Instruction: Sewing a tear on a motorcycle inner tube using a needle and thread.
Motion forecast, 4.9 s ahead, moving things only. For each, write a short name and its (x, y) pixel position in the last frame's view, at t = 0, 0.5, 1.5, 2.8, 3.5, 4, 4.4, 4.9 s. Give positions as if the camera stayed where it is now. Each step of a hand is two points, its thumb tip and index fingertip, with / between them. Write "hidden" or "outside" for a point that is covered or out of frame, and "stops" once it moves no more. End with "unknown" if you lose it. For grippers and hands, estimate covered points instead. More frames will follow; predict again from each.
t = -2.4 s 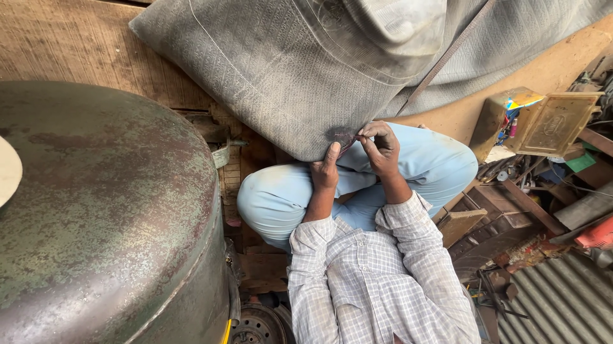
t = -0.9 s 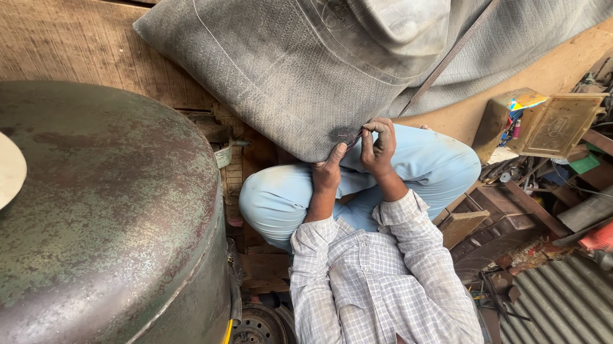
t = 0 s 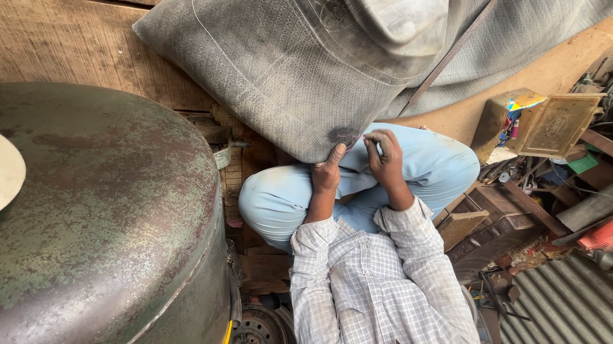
sewing needle with pink thread: (364, 137) (338, 218) (273, 282) (344, 161) (357, 149) (362, 141) (357, 145) (352, 151)
right hand: (370, 138)/(372, 136) (347, 218)/(341, 218) (279, 278)/(274, 272) (354, 160)/(350, 157) (364, 150)/(360, 147) (370, 144)/(366, 142) (365, 146)/(360, 145) (360, 150)/(356, 148)

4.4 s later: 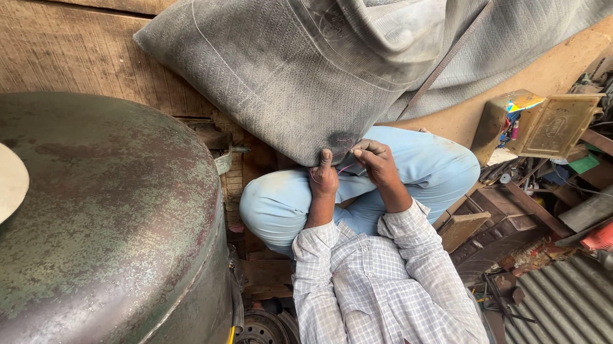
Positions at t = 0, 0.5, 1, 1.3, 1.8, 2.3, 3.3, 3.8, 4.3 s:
left hand: (325, 151)/(327, 138) (324, 151)/(335, 147) (325, 152)/(334, 148) (325, 149)/(336, 152) (345, 155)/(344, 150) (333, 150)/(337, 151) stops

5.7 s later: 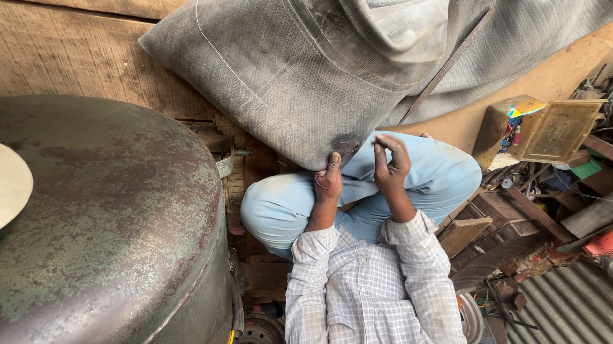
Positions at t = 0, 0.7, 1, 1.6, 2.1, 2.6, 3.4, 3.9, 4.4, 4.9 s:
grey rubber inner tube: (354, 72) (353, 74) (354, 73) (356, 73) (357, 73) (359, 71) (358, 73) (369, 74) (381, 70) (363, 64)
sewing needle with pink thread: (374, 143) (364, 140) (378, 133) (387, 139) (431, 130) (430, 128) (449, 119) (494, 125) (522, 136) (506, 118)
left hand: (336, 154)/(330, 139) (332, 155)/(332, 144) (334, 153)/(332, 142) (328, 164)/(323, 142) (348, 164)/(300, 157) (338, 153)/(322, 146) (353, 162)/(350, 158) (358, 170)/(356, 160) (349, 183)/(306, 178) (334, 157)/(334, 158)
right hand: (378, 144)/(380, 139) (367, 150)/(362, 141) (383, 140)/(377, 131) (392, 139)/(390, 137) (437, 129)/(435, 127) (435, 128)/(433, 125) (452, 120)/(450, 118) (502, 128)/(497, 126) (529, 141)/(526, 139) (514, 119)/(506, 116)

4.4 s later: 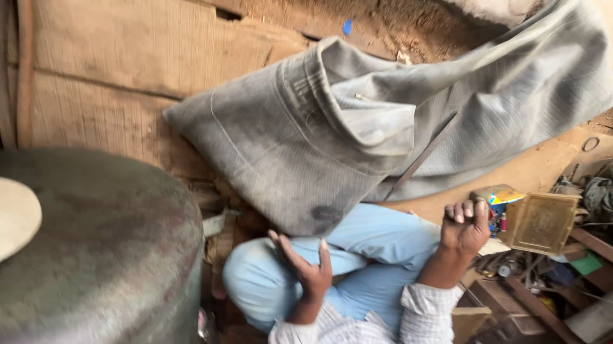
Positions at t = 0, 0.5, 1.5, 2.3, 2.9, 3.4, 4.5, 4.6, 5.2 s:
sewing needle with pink thread: (478, 200) (463, 184) (471, 190) (457, 195) (448, 200) (438, 202) (382, 215) (364, 229) (337, 230)
left hand: (321, 241)/(281, 236) (317, 218)/(318, 219) (322, 230)/(321, 223) (319, 237)/(318, 226) (315, 236)/(310, 224) (315, 237)/(315, 226) unknown
right hand: (485, 204)/(481, 203) (471, 185)/(464, 183) (478, 195)/(473, 197) (461, 199)/(455, 199) (449, 205)/(445, 207) (442, 206)/(438, 205) (391, 223)/(388, 217) (372, 236)/(369, 229) (342, 235)/(336, 229)

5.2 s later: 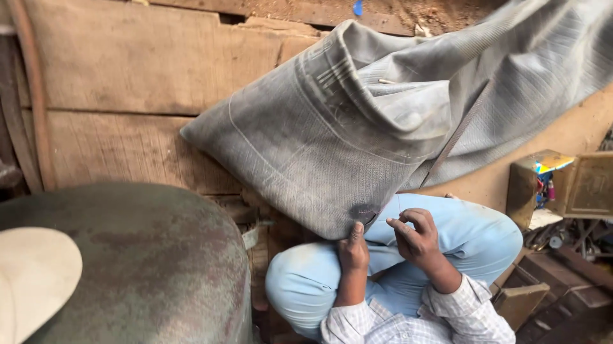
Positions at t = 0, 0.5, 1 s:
grey rubber inner tube: (374, 130) (368, 132) (364, 144)
sewing needle with pink thread: (390, 220) (381, 215) (374, 218)
right hand: (395, 225)/(390, 218) (391, 223)/(381, 215) (378, 228)/(373, 219)

